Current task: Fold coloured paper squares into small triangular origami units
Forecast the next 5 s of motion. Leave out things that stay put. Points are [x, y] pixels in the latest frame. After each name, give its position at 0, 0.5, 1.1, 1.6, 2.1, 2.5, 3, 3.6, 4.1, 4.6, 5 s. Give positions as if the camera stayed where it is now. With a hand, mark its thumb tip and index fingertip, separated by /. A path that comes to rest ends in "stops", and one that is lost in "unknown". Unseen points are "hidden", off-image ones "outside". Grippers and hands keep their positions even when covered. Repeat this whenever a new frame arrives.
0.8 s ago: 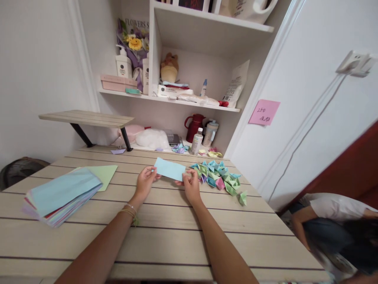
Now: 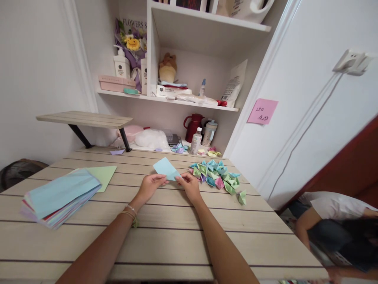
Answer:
light blue paper square: [167, 169] [166, 169] [159, 165] [171, 178] [169, 171] [169, 173] [166, 175] [170, 178] [171, 179] [171, 186] [166, 190]
left hand: [167, 180]/[166, 176] [166, 177]/[165, 180] [160, 174]/[161, 170] [161, 176]/[165, 170] [167, 182]/[167, 172] [167, 181]/[164, 171] [167, 180]/[165, 177] [167, 180]/[169, 178] [167, 181]/[169, 180] [167, 181]/[169, 182] [167, 180]/[167, 177]
right hand: [177, 179]/[178, 178] [173, 182]/[173, 180] [175, 180]/[177, 173] [176, 184]/[172, 177] [176, 178]/[176, 179] [175, 180]/[178, 173] [176, 179]/[175, 173] [177, 177]/[174, 174] [177, 178]/[174, 175] [176, 185]/[176, 180] [175, 190]/[171, 185]

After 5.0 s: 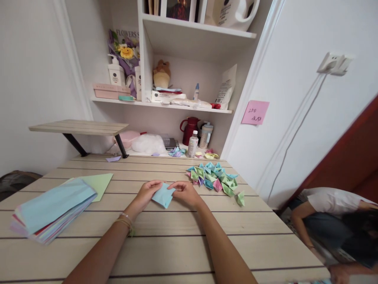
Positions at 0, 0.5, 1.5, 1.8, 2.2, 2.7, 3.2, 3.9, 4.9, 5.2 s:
light blue paper square: [164, 196] [170, 187] [167, 190] [167, 189] [167, 189] [170, 179] [170, 180] [165, 192] [168, 184] [167, 189]
left hand: [164, 185]/[164, 183] [165, 190]/[165, 181] [167, 192]/[166, 184] [167, 195]/[167, 182] [166, 192]/[164, 175] [167, 188]/[167, 190] [165, 186]/[166, 185] [167, 190]/[166, 187] [163, 184]/[165, 184] [164, 185]/[165, 183]
right hand: [172, 195]/[168, 190] [177, 188]/[175, 183] [174, 185]/[174, 182] [173, 186]/[171, 179] [173, 190]/[173, 185] [171, 188]/[172, 183] [176, 182]/[176, 184] [170, 189]/[171, 183] [172, 184]/[170, 183] [172, 189]/[166, 185]

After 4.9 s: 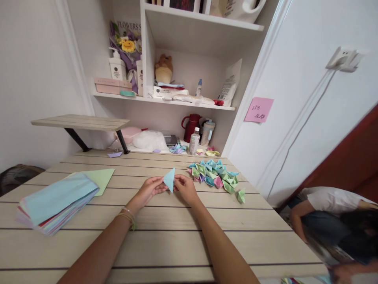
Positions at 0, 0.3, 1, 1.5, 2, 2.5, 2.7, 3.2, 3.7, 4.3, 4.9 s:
light blue paper square: [169, 180] [168, 185] [166, 187] [168, 188] [167, 186] [168, 190] [168, 191] [169, 190] [167, 181] stops
left hand: [164, 180]/[166, 180] [165, 181]/[166, 179] [165, 182]/[163, 181] [166, 183]/[167, 178] [167, 183]/[169, 179] [167, 185]/[167, 182] [168, 185]/[168, 181] [169, 185]/[168, 185] [169, 187]/[166, 185] [165, 181]/[165, 182] [167, 183]/[166, 177]
right hand: [173, 180]/[171, 179] [173, 185]/[168, 181] [172, 189]/[171, 184] [173, 183]/[173, 180] [171, 184]/[171, 177] [170, 186]/[170, 182] [170, 186]/[171, 183] [171, 188]/[171, 186] [172, 186]/[172, 183] [174, 180]/[173, 177] [174, 181]/[174, 179]

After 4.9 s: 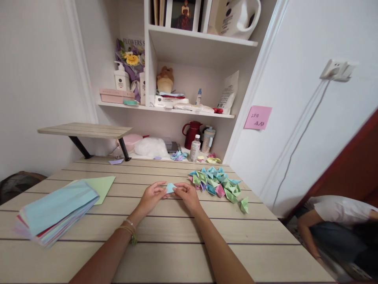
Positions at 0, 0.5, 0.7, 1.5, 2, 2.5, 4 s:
light blue paper square: [170, 189] [167, 196] [168, 189] [170, 195] [169, 193] [168, 196] [170, 186]
left hand: [168, 192]/[167, 185] [168, 192]/[166, 196] [166, 190]/[166, 191] [169, 193]/[168, 191] [169, 195]/[170, 194] [168, 193]/[170, 195] [168, 191]/[167, 184]
right hand: [175, 190]/[175, 188] [171, 192]/[170, 192] [174, 188]/[173, 183] [174, 194]/[170, 191] [171, 193]/[170, 190] [171, 193]/[170, 194] [175, 188]/[174, 189]

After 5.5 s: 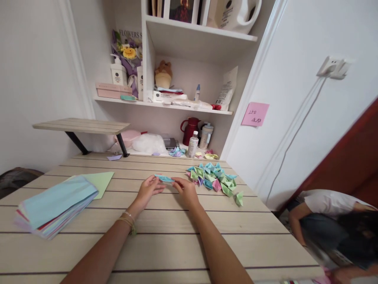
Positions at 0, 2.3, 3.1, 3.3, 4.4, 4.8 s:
light blue paper square: [60, 199] [168, 190] [167, 175] stops
left hand: [160, 178]/[161, 178] [160, 183]/[157, 170] [159, 180]/[158, 180] [154, 177]/[149, 173] [161, 181]/[153, 169] [162, 182]/[163, 180]

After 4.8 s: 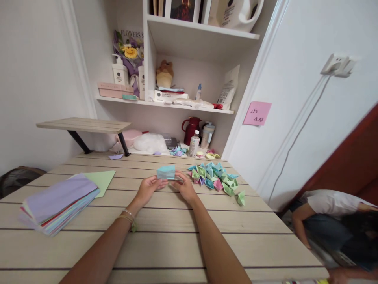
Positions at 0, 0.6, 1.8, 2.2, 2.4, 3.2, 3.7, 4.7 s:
light blue paper square: [166, 172] [165, 172] [167, 190] [164, 186] [165, 185] [166, 183] [161, 179] [161, 182]
left hand: [163, 181]/[165, 179] [163, 181]/[161, 176] [164, 182]/[166, 182] [161, 180]/[160, 177] [162, 181]/[162, 180] [166, 188]/[164, 179] [162, 180]/[162, 176] [162, 183]/[158, 174]
right hand: [172, 183]/[172, 177] [174, 180]/[175, 176] [173, 182]/[170, 180] [173, 186]/[170, 182] [172, 185]/[172, 183] [172, 184]/[170, 179] [167, 187]/[165, 182] [166, 184]/[166, 182]

